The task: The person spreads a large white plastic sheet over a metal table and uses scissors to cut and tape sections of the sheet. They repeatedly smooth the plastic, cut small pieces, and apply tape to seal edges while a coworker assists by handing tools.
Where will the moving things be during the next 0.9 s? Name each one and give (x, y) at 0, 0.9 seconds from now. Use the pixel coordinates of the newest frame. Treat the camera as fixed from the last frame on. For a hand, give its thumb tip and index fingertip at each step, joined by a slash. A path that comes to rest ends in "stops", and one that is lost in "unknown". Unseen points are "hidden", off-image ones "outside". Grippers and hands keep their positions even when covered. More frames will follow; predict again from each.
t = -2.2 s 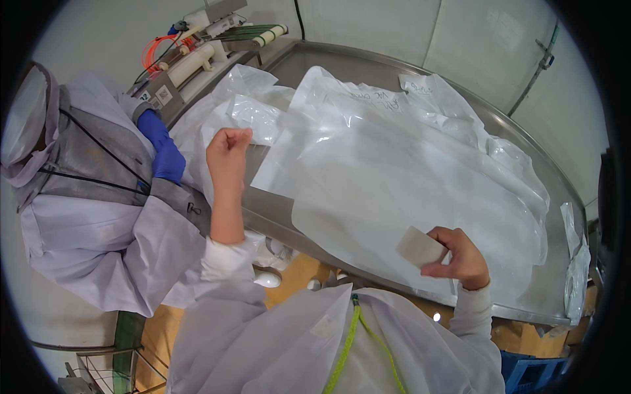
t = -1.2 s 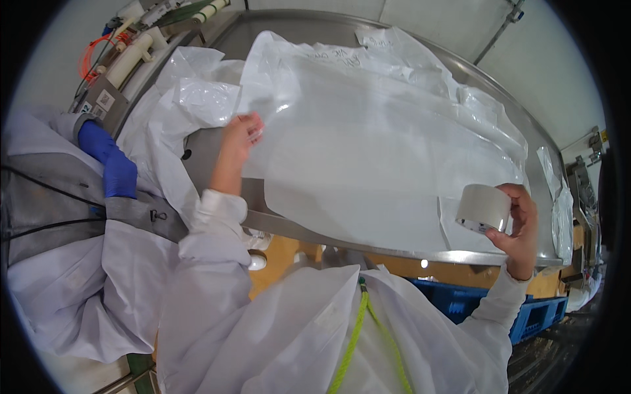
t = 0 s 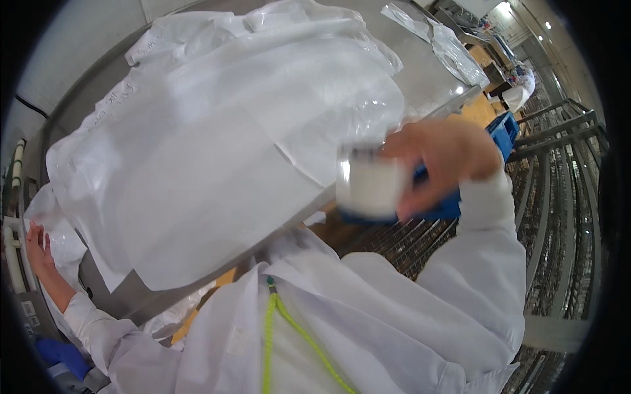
roll of clear packing tape: (373, 182) (274, 97)
right hand: (394, 201)/(383, 178) (283, 105)/(280, 88)

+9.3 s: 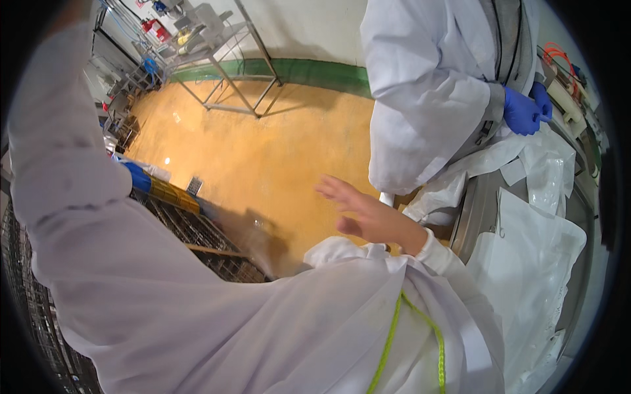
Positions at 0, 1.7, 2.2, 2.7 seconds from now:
long strip of clear tape: hidden (510, 291) outside (435, 385)
right hand: (339, 228)/(325, 177) outside outside outside

